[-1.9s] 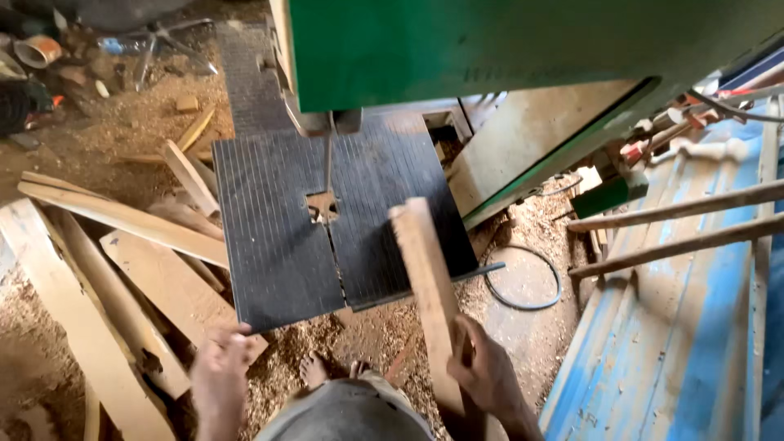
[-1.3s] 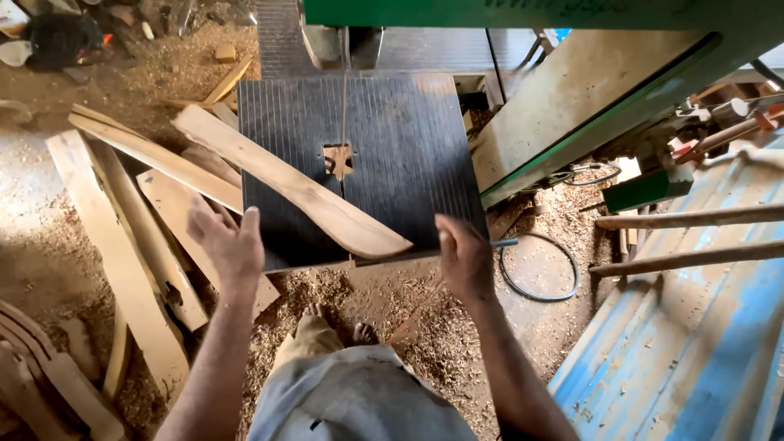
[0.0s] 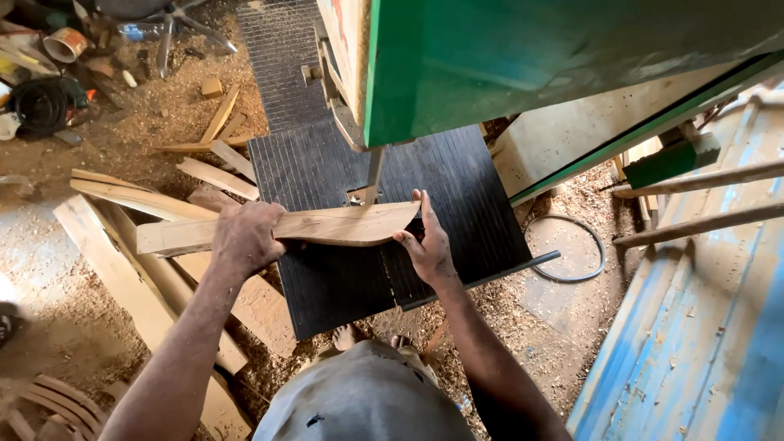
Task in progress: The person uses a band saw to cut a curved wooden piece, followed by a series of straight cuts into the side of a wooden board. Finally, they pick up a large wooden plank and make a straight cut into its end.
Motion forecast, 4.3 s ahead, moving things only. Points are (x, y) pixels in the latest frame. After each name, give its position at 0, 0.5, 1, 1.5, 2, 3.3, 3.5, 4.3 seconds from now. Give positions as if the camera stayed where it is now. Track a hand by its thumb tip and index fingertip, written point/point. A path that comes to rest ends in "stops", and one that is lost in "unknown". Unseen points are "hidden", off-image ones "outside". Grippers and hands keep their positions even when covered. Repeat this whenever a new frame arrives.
left hand: (290, 245)/(279, 229) (281, 232)/(280, 215) (282, 229)/(280, 203) (279, 229)/(281, 203) (285, 230)/(282, 209) stops
right hand: (397, 235)/(427, 192) (397, 233)/(426, 189) (397, 230)/(424, 186) (395, 228)/(425, 186) (396, 229)/(425, 188) (399, 219)/(424, 180) stops

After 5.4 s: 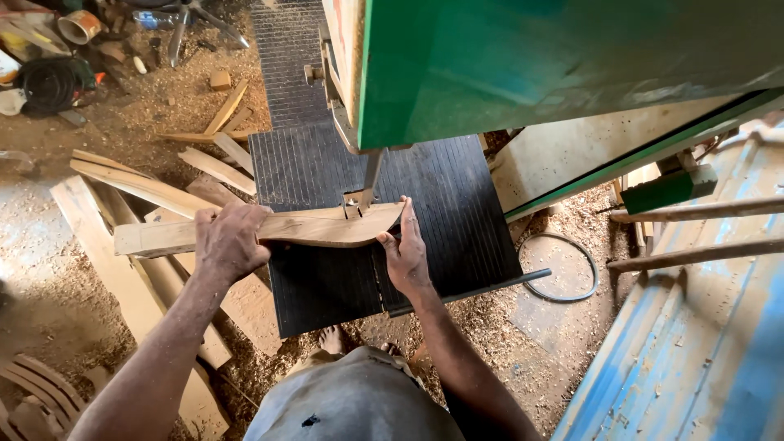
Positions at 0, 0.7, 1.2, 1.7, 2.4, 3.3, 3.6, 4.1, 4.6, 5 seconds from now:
curved wooden piece: (262, 227) (267, 228) (270, 224) (287, 300) (341, 320) (333, 313) (332, 307) stops
left hand: (270, 247)/(268, 218) (262, 250)/(270, 218) (267, 240)/(272, 213) (305, 315)/(279, 306) (352, 332)/(342, 306) (349, 325)/(338, 302) (350, 319)/(340, 290) stops
right hand: (381, 237)/(411, 199) (384, 237)/(414, 202) (381, 235)/(412, 199) (401, 253)/(414, 227) (427, 234)/(424, 212) (420, 228)/(419, 208) stops

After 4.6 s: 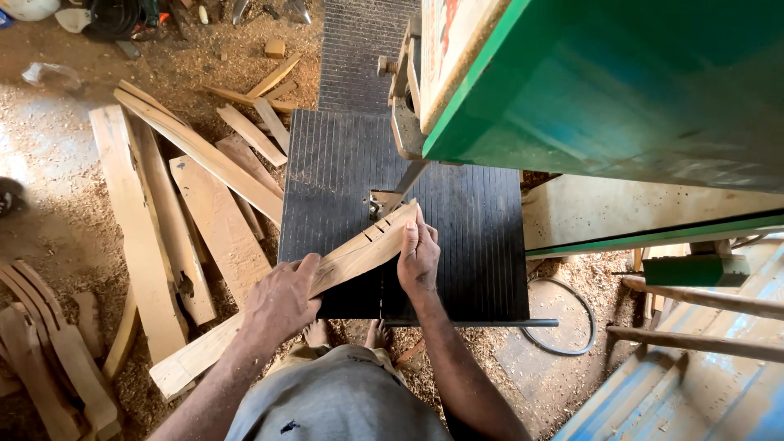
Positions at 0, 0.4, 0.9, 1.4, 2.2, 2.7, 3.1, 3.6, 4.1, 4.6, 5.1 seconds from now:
curved wooden piece: (303, 284) (302, 285) (302, 283) (304, 289) (310, 294) (313, 297) (314, 297) (314, 297) (316, 299) stops
left hand: (315, 298)/(312, 275) (318, 300)/(310, 274) (317, 300)/(312, 271) (322, 303)/(313, 273) (323, 307)/(315, 278) (328, 312)/(319, 278) (329, 310)/(318, 277) (331, 309)/(319, 286) (332, 309)/(320, 286) (338, 312)/(321, 275) (341, 309)/(325, 281)

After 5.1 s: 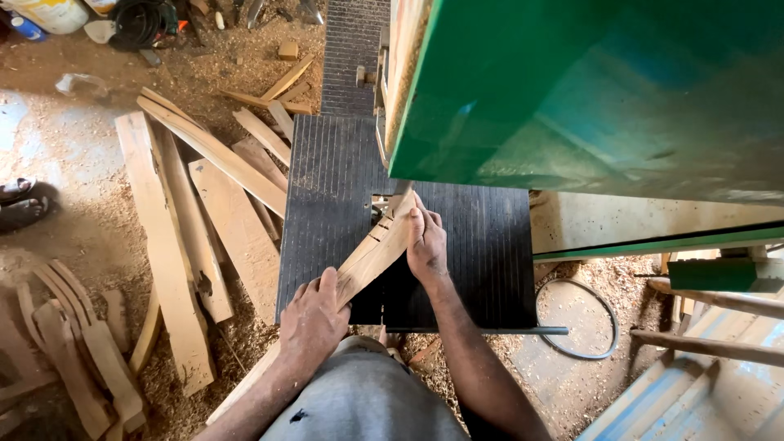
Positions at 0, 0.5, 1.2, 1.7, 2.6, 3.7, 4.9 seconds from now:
curved wooden piece: (327, 298) (328, 297) (325, 296) (323, 297) (334, 295) (341, 293) (344, 298)
left hand: (346, 306)/(331, 278) (346, 308)/(330, 274) (343, 305)/(329, 276) (339, 307)/(328, 276) (350, 303)/(335, 278) (351, 305)/(338, 284) (362, 301)/(342, 288)

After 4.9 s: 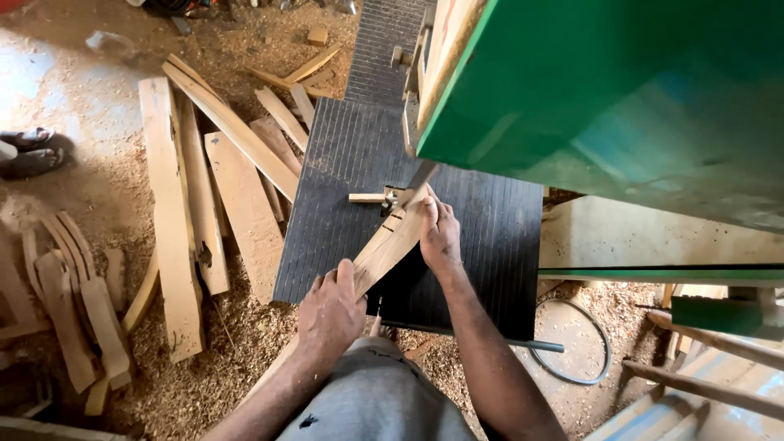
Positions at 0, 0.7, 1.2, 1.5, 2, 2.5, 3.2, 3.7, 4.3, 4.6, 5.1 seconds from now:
curved wooden piece: (348, 288) (349, 289) (352, 288) (353, 289) (353, 288) (354, 287) (354, 284) (339, 286) (320, 296) (307, 284) (289, 229)
thin wooden offcut strip: (366, 197) (366, 197) (366, 197) (366, 197) (366, 197) (366, 197) (366, 197) (366, 197) (313, 144) hidden hidden
left hand: (366, 294)/(347, 278) (364, 296)/(349, 278) (366, 296)/(352, 278) (365, 296)/(351, 278) (364, 295)/(350, 280) (366, 294)/(350, 278) (369, 292)/(352, 276) (344, 254)/(333, 247) (312, 141)/(326, 147) (312, 258)/(296, 211) (280, 230)/(309, 213)
right hand: (429, 198)/(427, 183) (425, 195)/(422, 181) (425, 195)/(422, 182) (424, 195)/(420, 182) (419, 190)/(418, 179) (416, 188)/(415, 177) (416, 184)/(412, 172) (427, 213)/(429, 196) (427, 215)/(427, 203) (424, 220)/(431, 199) (386, 314)/(410, 300)

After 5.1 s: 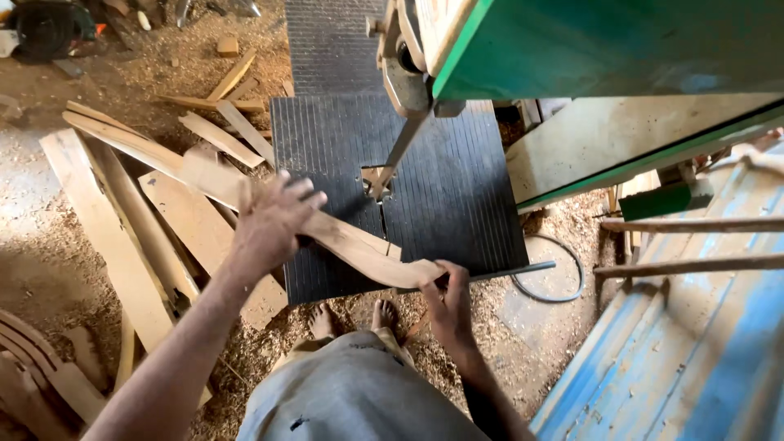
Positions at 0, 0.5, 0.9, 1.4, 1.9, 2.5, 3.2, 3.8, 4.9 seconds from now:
curved wooden piece: (312, 224) (310, 208) (384, 296) (400, 308) (400, 305) (401, 302) stops
left hand: (304, 228)/(328, 204) (290, 201)/(263, 165) (351, 224)/(322, 200) (388, 238)/(372, 208) (388, 232)/(373, 205) (389, 230)/(375, 203) (386, 227)/(373, 200) (387, 225)/(373, 199) (384, 220)/(370, 195)
right hand: (425, 280)/(440, 263) (373, 315)/(376, 286) (432, 406)/(428, 366) (416, 407)/(418, 381) (415, 402)/(418, 377) (417, 399)/(421, 374) (417, 394)/(419, 370) (419, 389)/(422, 368) (420, 385)/(423, 363)

